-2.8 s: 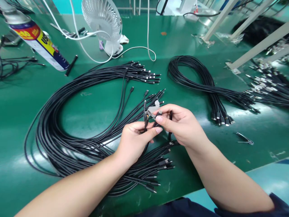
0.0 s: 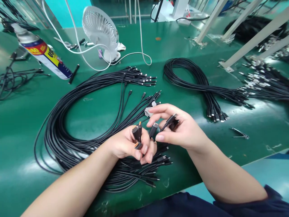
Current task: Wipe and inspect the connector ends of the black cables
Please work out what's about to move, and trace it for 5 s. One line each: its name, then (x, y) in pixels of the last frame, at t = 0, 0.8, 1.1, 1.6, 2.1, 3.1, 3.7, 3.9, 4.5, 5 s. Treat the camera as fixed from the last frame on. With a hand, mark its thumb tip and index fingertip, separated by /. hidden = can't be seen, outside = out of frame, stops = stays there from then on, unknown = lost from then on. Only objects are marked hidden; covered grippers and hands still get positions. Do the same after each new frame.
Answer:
small bunch of black cables: (140, 137) (145, 128) (143, 130) (140, 128) (142, 123) (138, 140) (146, 145) (155, 152) (148, 160) (148, 160)
black marker pen: (173, 124) (172, 118) (177, 112) (178, 111) (178, 115) stops
single black cable: hidden hidden hidden hidden hidden hidden hidden hidden (141, 189) (124, 215)
left hand: (142, 158)/(142, 156) (152, 130)/(155, 130) (158, 129)/(151, 130) (156, 125)/(145, 123) (156, 124)/(149, 129) (162, 141)/(153, 142) (108, 150)/(114, 150) (28, 154)/(48, 149) (128, 183)/(134, 179) (110, 191)/(117, 186)
right hand: (155, 138)/(151, 113) (167, 107)/(164, 94) (168, 100)/(171, 95) (165, 107)/(168, 93) (146, 117)/(149, 125) (135, 161)/(129, 134) (133, 152)/(138, 149) (139, 154)/(143, 152) (153, 169)/(147, 152) outside

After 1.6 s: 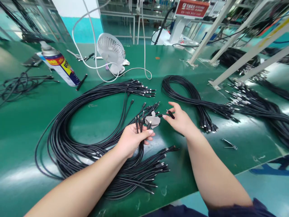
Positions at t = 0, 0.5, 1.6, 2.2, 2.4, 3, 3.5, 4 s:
small bunch of black cables: (141, 134) (145, 129) (141, 144) (147, 150) (156, 157) (149, 163) stops
single black cable: hidden hidden hidden hidden hidden (141, 194) outside (65, 185)
left hand: (157, 132)/(146, 130) (156, 131)/(150, 136) (163, 143)/(154, 146) (112, 154)/(116, 154) (45, 150)/(60, 149) (130, 185)/(135, 183) (113, 193)/(118, 191) (72, 190)/(77, 187)
right hand: (163, 116)/(166, 104) (148, 124)/(150, 132) (137, 165)/(131, 140) (135, 156)/(138, 154) (141, 158)/(144, 158) (154, 173)/(147, 157) outside (72, 148)/(57, 152)

